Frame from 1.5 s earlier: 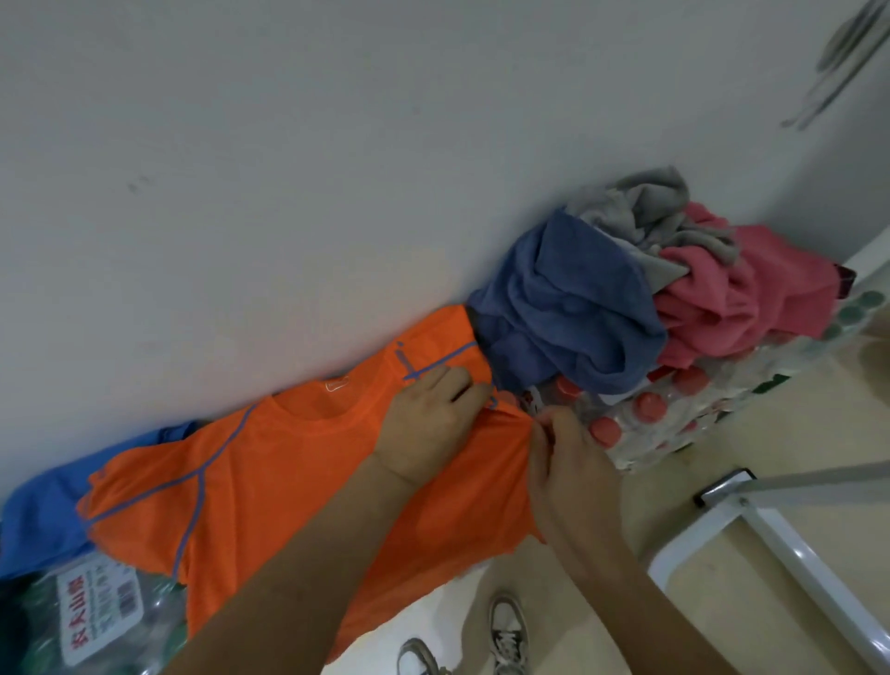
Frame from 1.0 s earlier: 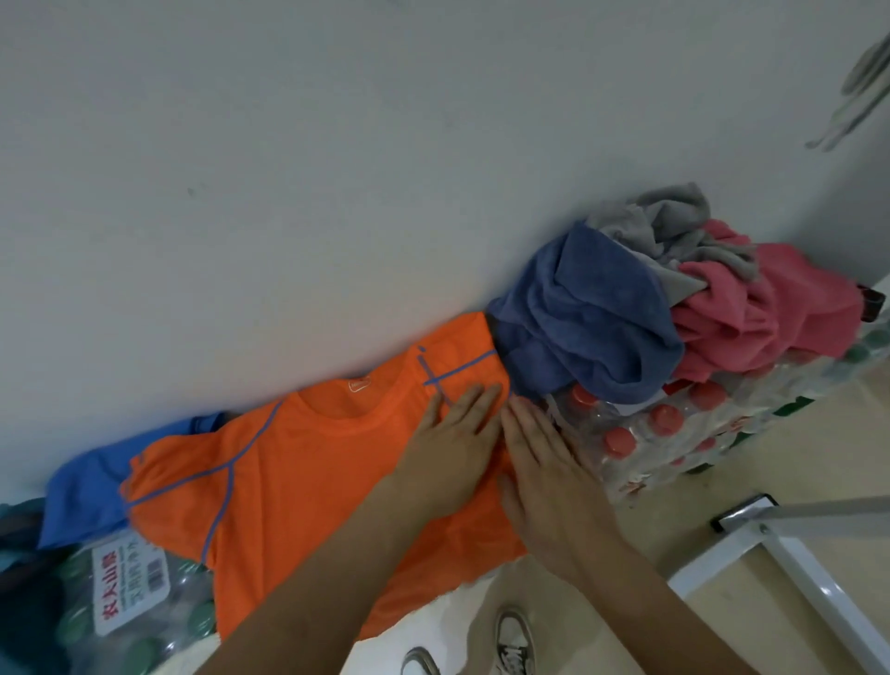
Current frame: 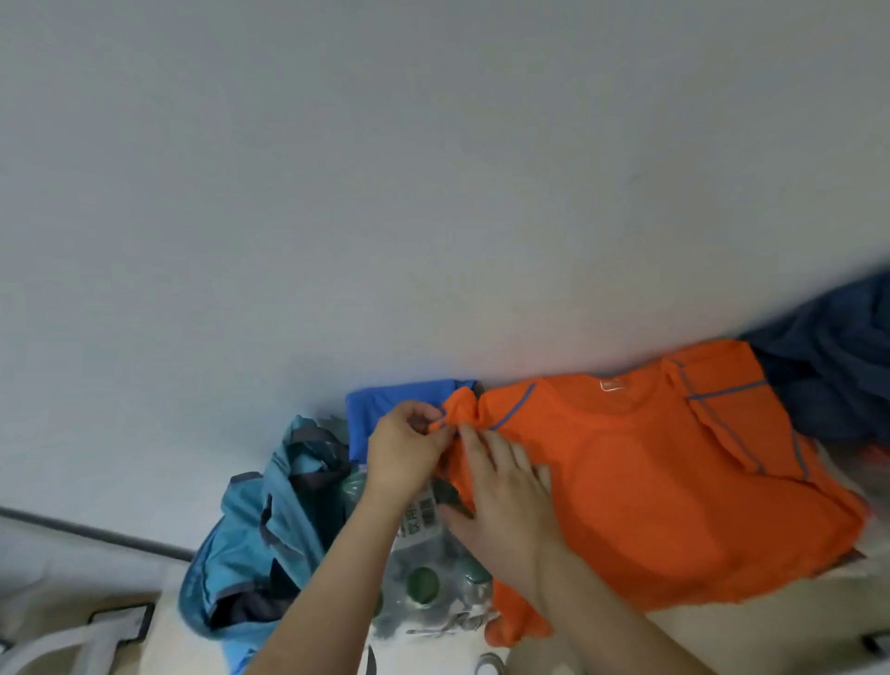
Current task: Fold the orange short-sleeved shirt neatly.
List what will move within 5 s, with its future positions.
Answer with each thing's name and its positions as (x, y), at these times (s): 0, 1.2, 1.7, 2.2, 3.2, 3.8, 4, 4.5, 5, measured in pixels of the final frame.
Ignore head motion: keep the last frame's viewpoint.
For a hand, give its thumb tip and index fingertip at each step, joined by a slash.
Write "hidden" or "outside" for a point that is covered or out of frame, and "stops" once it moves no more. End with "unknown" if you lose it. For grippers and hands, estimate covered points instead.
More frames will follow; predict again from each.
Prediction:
orange short-sleeved shirt: (647, 487) (647, 482) (663, 479) (659, 477) (645, 501) (635, 507) (657, 513) (684, 541) (726, 573)
left hand: (451, 428)/(445, 423) (540, 528)/(566, 465) (540, 548)/(550, 514) (543, 537)/(554, 512) (616, 653)/(647, 628) (826, 569)/(827, 506) (809, 559)/(818, 498) outside outside/(886, 674)
right hand: (438, 515)/(464, 429) (531, 385)/(515, 376) (547, 392)/(555, 355) (536, 462)/(546, 425) (866, 650)/(857, 623) (782, 610)/(790, 595) (790, 614)/(831, 637) (841, 644)/(817, 644) outside

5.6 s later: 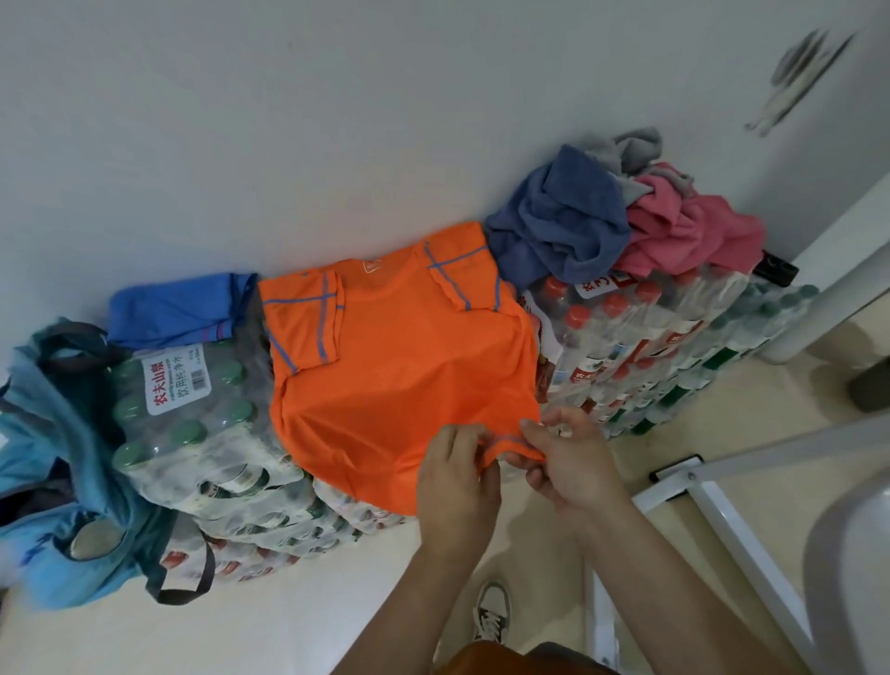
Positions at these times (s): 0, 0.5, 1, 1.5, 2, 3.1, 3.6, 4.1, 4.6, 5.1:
orange short-sleeved shirt: (403, 369) (407, 374) (411, 367) (414, 356) (395, 318) (387, 315) (395, 317) (396, 310) (413, 316) (379, 292)
left hand: (489, 460)/(490, 437) (447, 452)/(477, 434) (387, 470)/(404, 451) (264, 427)/(297, 404) (219, 257)/(231, 250) (362, 316)/(351, 287) (369, 347)/(368, 316) (299, 405)/(263, 403) (301, 397)/(282, 392) (265, 327)/(261, 306)
right hand: (522, 418)/(537, 418) (495, 454)/(517, 381) (486, 396)/(466, 402) (547, 329)/(524, 339) (516, 198)/(509, 196) (400, 275)/(415, 243) (424, 264)/(427, 239) (376, 318)/(371, 278) (322, 463)/(315, 382) (309, 337)/(299, 359)

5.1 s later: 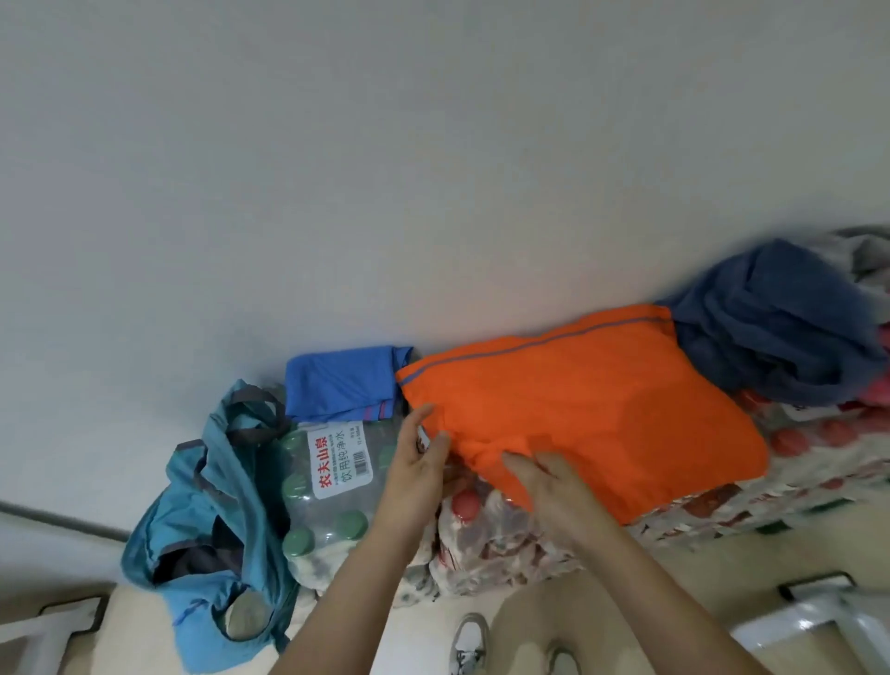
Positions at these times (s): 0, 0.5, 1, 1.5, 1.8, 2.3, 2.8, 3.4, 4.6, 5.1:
orange short-sleeved shirt: (584, 411) (594, 403) (521, 419) (562, 424) (594, 430) (595, 429) (592, 427) (623, 438) (545, 385) (554, 408)
left hand: (448, 428)/(443, 402) (467, 387)/(461, 354) (386, 393)/(408, 356) (555, 330)/(560, 290) (634, 342)/(611, 323) (602, 398)/(636, 400) (599, 345)/(609, 338) (616, 383)/(619, 375) (495, 468)/(538, 425) (494, 545)/(550, 497)
right hand: (501, 451)/(501, 484) (550, 440)/(521, 431) (455, 502)/(447, 494) (636, 476)/(627, 462) (706, 487)/(698, 478) (687, 466)/(683, 452) (699, 473)/(699, 454) (741, 456)/(737, 434) (681, 421)/(668, 408) (708, 457)/(689, 435)

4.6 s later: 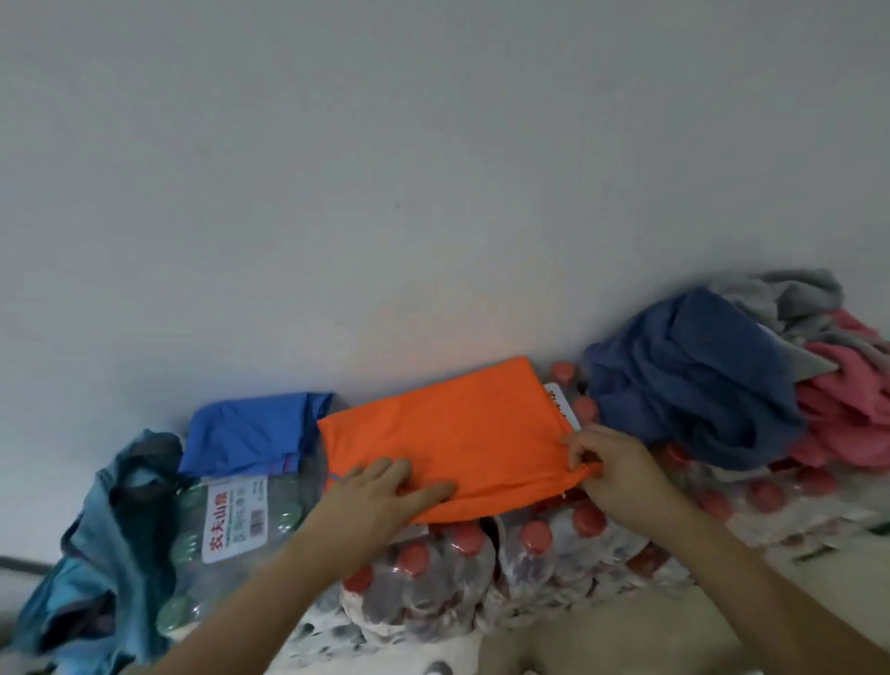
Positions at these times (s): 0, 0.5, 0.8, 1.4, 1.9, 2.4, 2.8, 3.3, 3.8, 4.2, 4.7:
orange short-sleeved shirt: (452, 443) (454, 470) (455, 476) (441, 478) (461, 473) (470, 473) (446, 476) (356, 488) (364, 496) (394, 488) (400, 487)
left hand: (395, 534)/(442, 487) (370, 630)/(439, 573) (405, 556)/(407, 525) (380, 562)/(403, 545) (362, 463)/(358, 414) (362, 468)/(344, 467) (359, 488)/(333, 420) (271, 484)/(287, 424) (355, 458)/(352, 421) (386, 453)/(421, 413) (377, 440)/(405, 434)
right hand: (596, 482)/(573, 470) (614, 526)/(594, 501) (481, 547)/(469, 508) (495, 506)/(490, 513) (367, 520)/(390, 456) (371, 535)/(400, 483) (363, 523)/(381, 451) (310, 510)/(347, 450) (320, 486)/(338, 439) (394, 459)/(420, 430) (416, 493)/(434, 413)

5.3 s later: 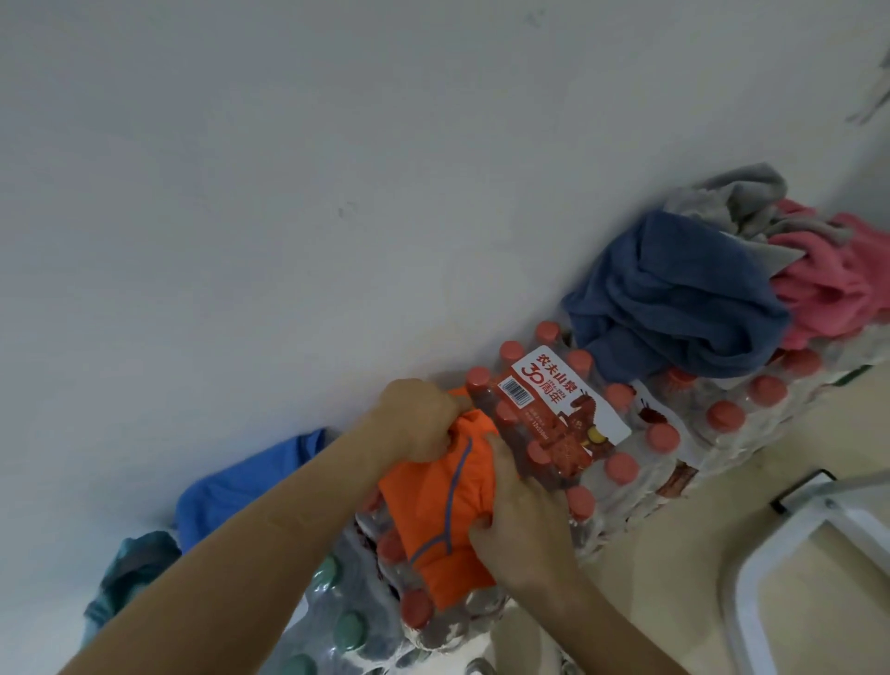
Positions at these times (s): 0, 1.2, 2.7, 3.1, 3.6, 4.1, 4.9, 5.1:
orange short-sleeved shirt: (445, 501) (437, 529) (418, 528) (402, 545) (388, 542) (412, 524) (420, 530) (417, 521)
left hand: (445, 429)/(465, 408) (430, 477)/(414, 430) (355, 506)/(364, 493) (354, 536)/(313, 513) (384, 604)/(371, 587) (374, 542)/(383, 534) (419, 517)/(404, 515) (402, 488)/(386, 511)
right hand: (484, 509)/(489, 416) (444, 516)/(480, 426) (461, 471)/(459, 464) (396, 517)/(385, 462) (384, 553)/(372, 512) (400, 510)/(364, 504) (431, 481)/(441, 467) (423, 455)/(437, 444)

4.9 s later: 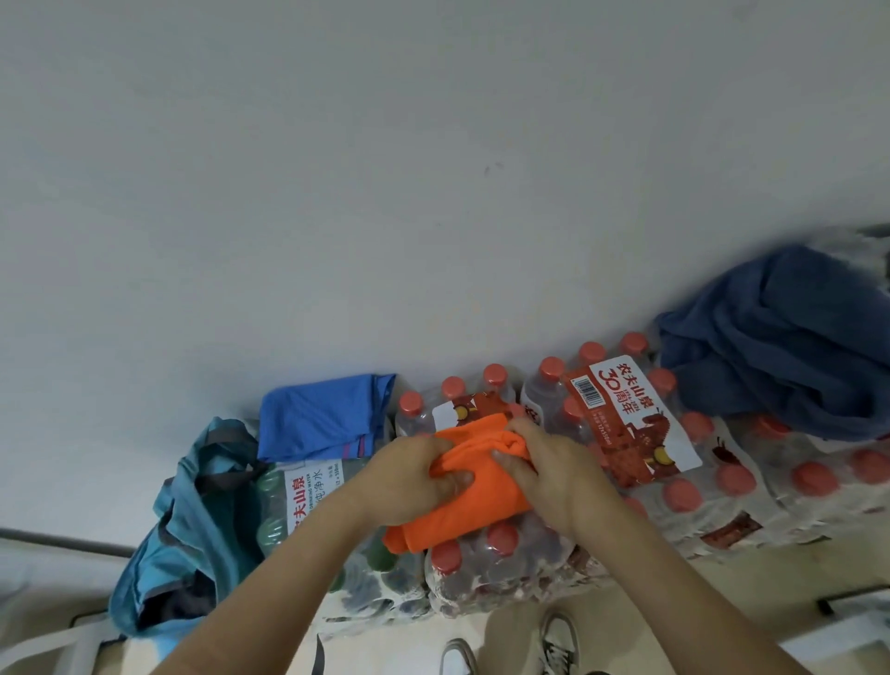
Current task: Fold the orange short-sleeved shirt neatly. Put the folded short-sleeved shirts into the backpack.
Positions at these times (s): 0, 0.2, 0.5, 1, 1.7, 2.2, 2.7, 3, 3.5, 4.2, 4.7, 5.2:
orange short-sleeved shirt: (470, 487) (467, 479) (473, 475) (475, 467) (475, 456) (339, 423) (318, 410) (307, 412) (254, 460) (110, 483) outside outside
folded bright blue shirt: (324, 416) (324, 416) (324, 416) (324, 416) (324, 416) (324, 416) (324, 416) (326, 452) (226, 400) outside outside outside
left hand: (472, 474)/(457, 470) (461, 445)/(441, 461) (455, 429)/(436, 427) (493, 516)/(466, 453) (438, 482)/(444, 445) (282, 424)/(234, 397) (276, 440)/(280, 413) (286, 457)/(285, 434) (259, 479)/(267, 408) (162, 579)/(115, 480) outside outside
right hand: (493, 446)/(502, 437) (489, 420)/(501, 416) (494, 422)/(508, 406) (498, 438)/(492, 439) (513, 474)/(501, 441) (390, 404)/(384, 402) (351, 403)/(378, 396) (322, 417)/(342, 396) (265, 439)/(210, 416) (8, 569)/(67, 467) outside outside/(30, 578)

